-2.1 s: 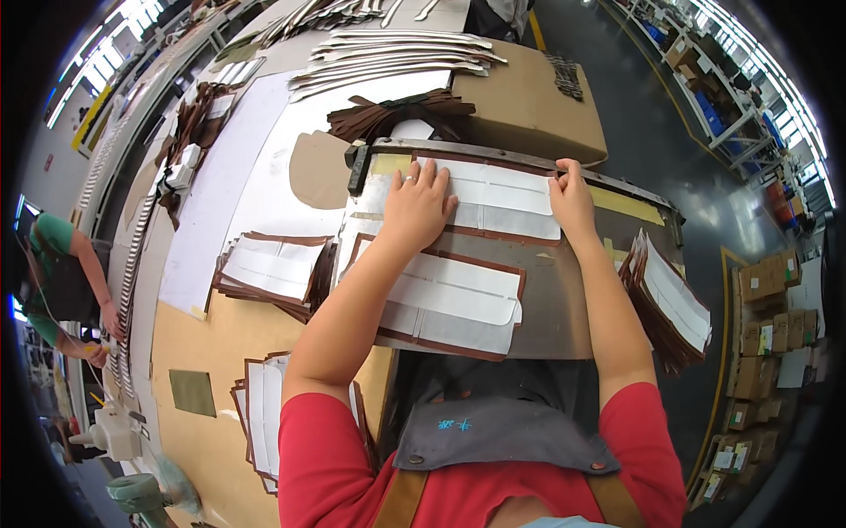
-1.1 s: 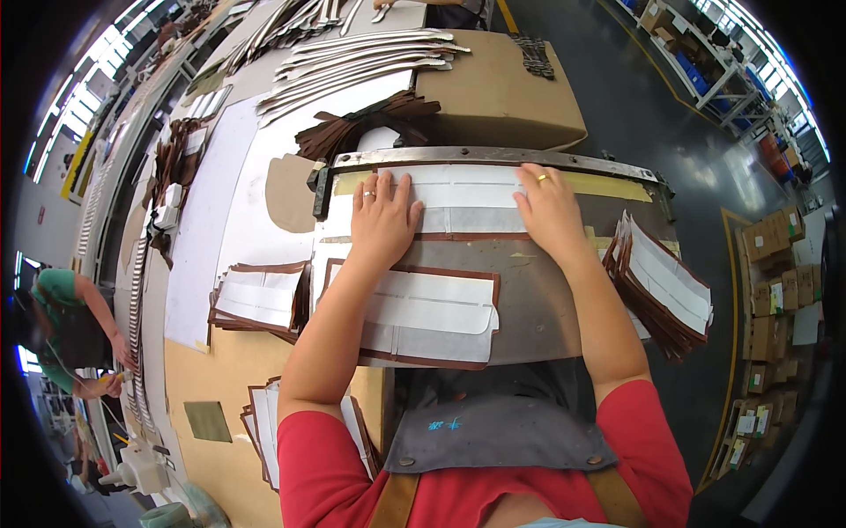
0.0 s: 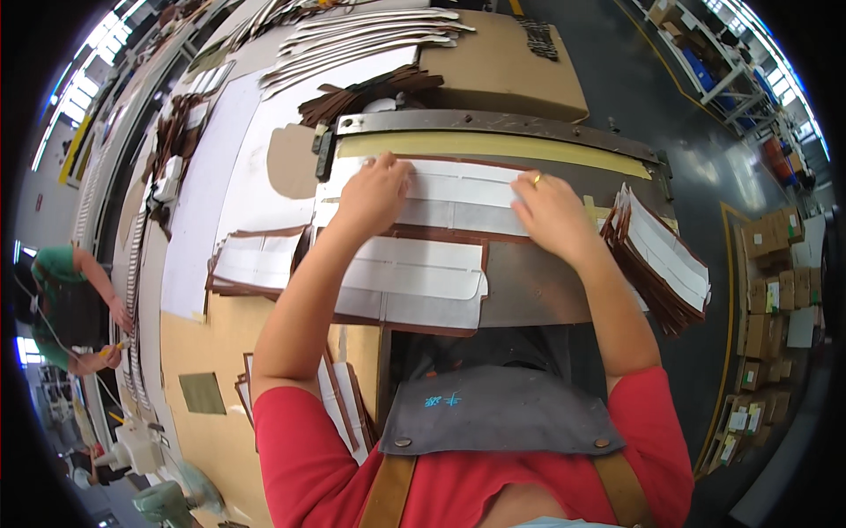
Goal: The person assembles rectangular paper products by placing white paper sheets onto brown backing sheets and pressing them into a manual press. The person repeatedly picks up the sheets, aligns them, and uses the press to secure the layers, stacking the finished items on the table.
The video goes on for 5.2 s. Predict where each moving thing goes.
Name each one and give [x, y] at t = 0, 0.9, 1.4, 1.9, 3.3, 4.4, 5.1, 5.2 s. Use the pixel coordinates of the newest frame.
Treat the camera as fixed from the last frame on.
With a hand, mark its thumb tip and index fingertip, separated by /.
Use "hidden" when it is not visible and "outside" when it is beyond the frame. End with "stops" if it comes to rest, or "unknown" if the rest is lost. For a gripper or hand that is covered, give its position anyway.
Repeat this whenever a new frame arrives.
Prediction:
white panel with brown backing: [457, 198] [461, 205] [461, 186] [434, 181] [465, 172] [465, 173] stops
left hand: [404, 184]/[404, 165] [401, 166]/[390, 140] [392, 141]/[380, 115] [351, 148]/[343, 127] [440, 183]/[434, 152] [441, 186]/[435, 156] [427, 170]/[403, 142] [426, 170]/[404, 143]
right hand: [513, 202]/[511, 179] [479, 175]/[480, 167] [503, 156]/[502, 157] [542, 177]/[535, 155] [511, 169]/[508, 149] [496, 160]/[489, 142] [489, 159]/[478, 146] [512, 160]/[503, 151]

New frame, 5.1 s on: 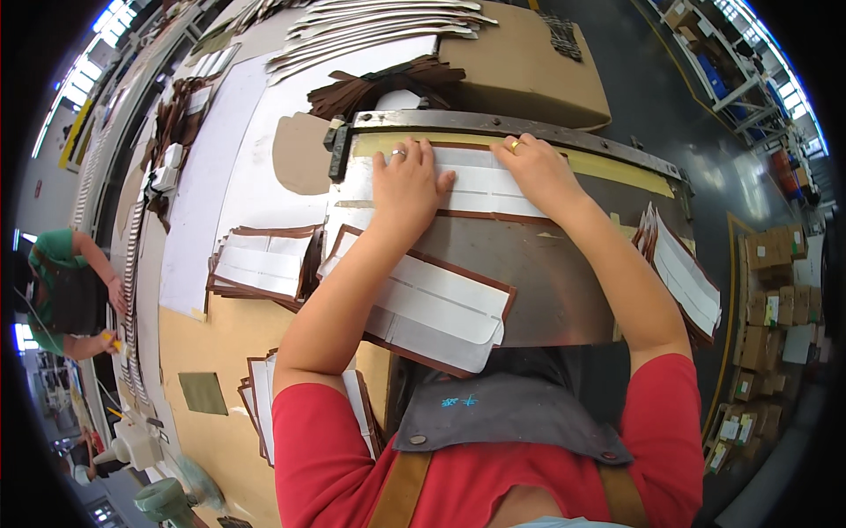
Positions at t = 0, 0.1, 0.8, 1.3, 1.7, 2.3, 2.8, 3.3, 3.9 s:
white panel with brown backing: [481, 182] [486, 181] [657, 206] [689, 273] stops
white panel with brown backing: [423, 304] [423, 304] [427, 307] [472, 176] [490, 177] [488, 174] [487, 178] [476, 192] [482, 202]
left hand: [448, 171]/[423, 140] [447, 172]/[425, 140] [428, 313]/[426, 278] [486, 201]/[476, 164] [451, 178]/[442, 144] [459, 177]/[448, 145] [454, 181]/[446, 152] [412, 170]/[405, 139] [417, 167]/[403, 141]
right hand: [515, 164]/[504, 149] [539, 167]/[529, 156] [735, 247]/[734, 242] [650, 215]/[647, 202] [542, 179]/[544, 155] [547, 180]/[546, 159] [553, 184]/[548, 161] [466, 161]/[458, 138] [505, 178]/[511, 168]

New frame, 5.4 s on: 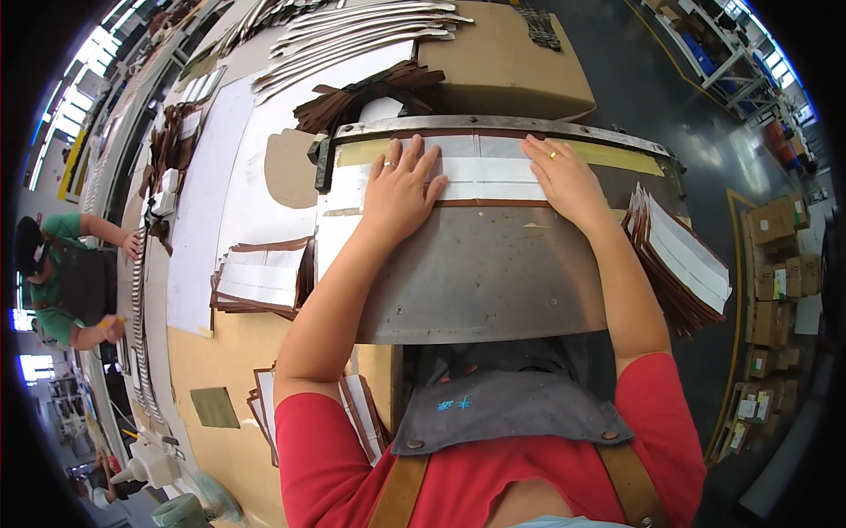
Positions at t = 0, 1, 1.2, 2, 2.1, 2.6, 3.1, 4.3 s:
white panel with brown backing: [476, 168] [471, 169] [468, 187] [463, 194] [464, 194] [473, 193] [695, 247] [328, 412]
neat stack of folded-edge panels: [675, 261] [675, 261] [675, 261] [675, 261] [675, 261] [675, 261] [675, 261] [329, 424]
left hand: [440, 179]/[430, 148] [436, 181]/[436, 158] [429, 197]/[430, 173] [415, 183]/[409, 154] [414, 183]/[410, 155] [402, 182]/[393, 154] [433, 244]/[433, 214] [323, 430]/[310, 402]
right hand: [531, 167]/[526, 145] [527, 175]/[515, 158] [496, 177]/[489, 158] [485, 170]/[485, 167] [507, 171]/[507, 169] [538, 186]/[550, 183] [752, 269]/[752, 273] [356, 396]/[328, 350]

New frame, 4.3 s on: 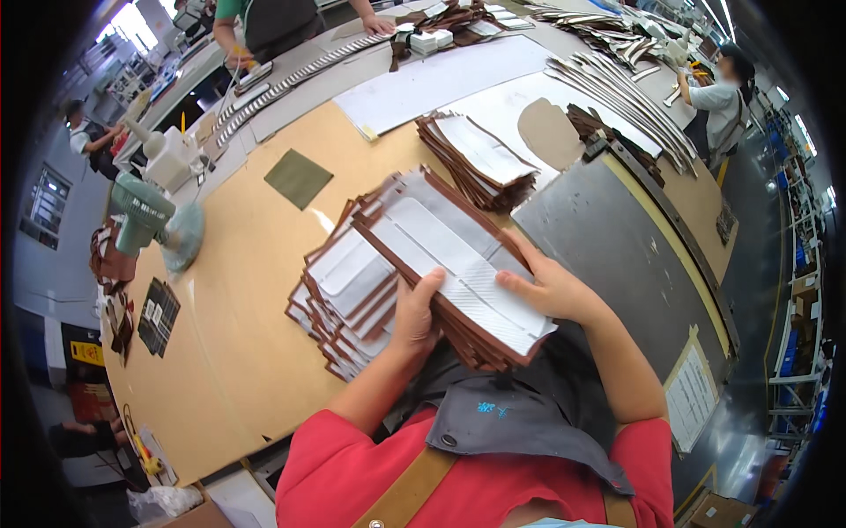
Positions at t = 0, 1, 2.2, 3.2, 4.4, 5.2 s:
neat stack of folded-edge panels: [452, 271] [487, 149] stops
loose bunch of white and brown panels: [346, 290] [346, 290] [380, 308] [606, 207] [718, 355] [705, 374]
left hand: [446, 268]/[439, 247] [392, 213]/[389, 203] [344, 295]/[350, 274] [541, 167]/[557, 163] [714, 414]/[737, 391] [678, 321]/[665, 305]
right hand: [504, 272]/[509, 229] [534, 196]/[533, 179] [368, 316]/[371, 264] [630, 215]/[666, 156] [722, 363]/[722, 329] [723, 396]/[729, 364]

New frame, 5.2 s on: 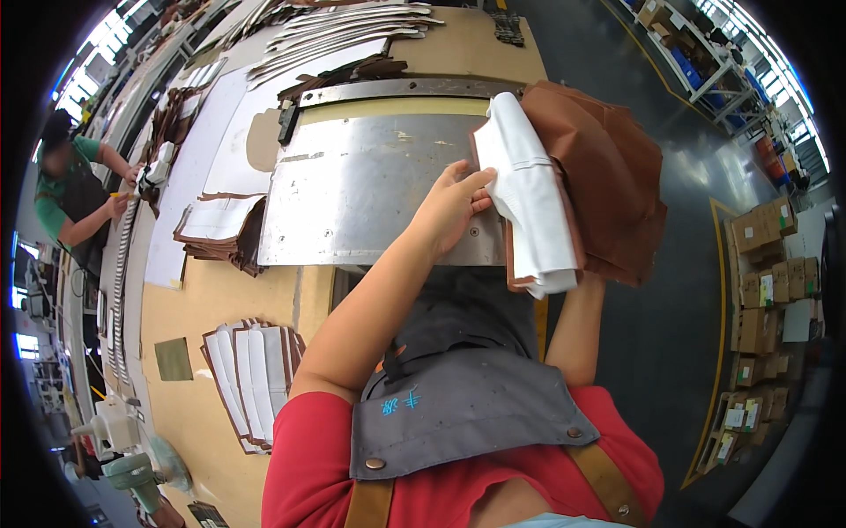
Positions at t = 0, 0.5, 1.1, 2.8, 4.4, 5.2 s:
loose bunch of white and brown panels: [575, 185] [554, 173] [566, 143] [418, 196] [482, 151] [433, 188]
left hand: [490, 169]/[476, 163] [427, 124]/[418, 109] [257, 140]/[246, 126] [395, 124]/[400, 108] [547, 225]/[521, 158] [337, 165]/[342, 158]
right hand: [627, 182]/[600, 145] [615, 164]/[588, 131] [653, 132]/[630, 105] [738, 76]/[746, 63] [504, 155]/[462, 133] [418, 162]/[413, 141]

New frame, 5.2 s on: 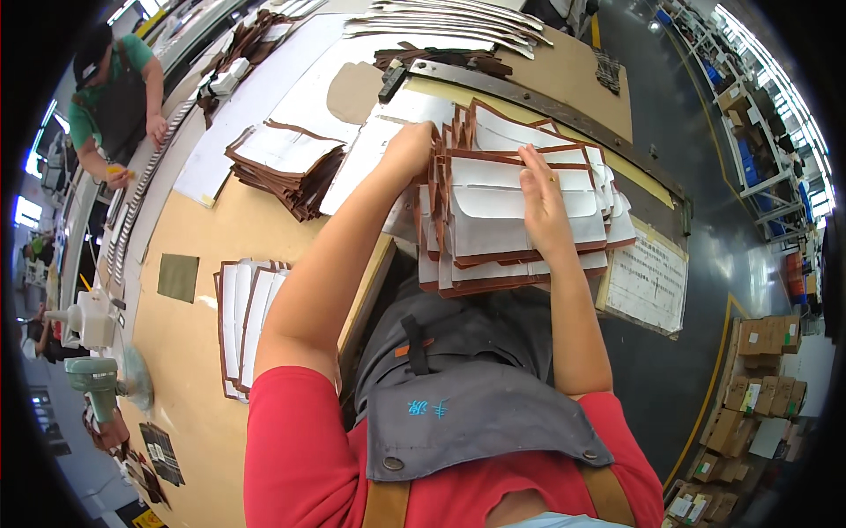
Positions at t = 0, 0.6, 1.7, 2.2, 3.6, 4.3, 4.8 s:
loose bunch of white and brown panels: [518, 201] [524, 206] [526, 215] [514, 220] [577, 190] [367, 142] [370, 195]
single brown panel: [454, 160] [454, 160] [454, 160] [454, 160] [454, 160] [540, 204] [615, 166]
left hand: [429, 141]/[434, 137] [470, 154]/[463, 134] [502, 165]/[513, 168] unknown
right hand: [523, 173]/[519, 151] [539, 167]/[528, 145] [552, 171]/[546, 128] [530, 175]/[534, 146] [549, 207]/[555, 181] [543, 169]/[554, 144] [646, 168]/[645, 157]

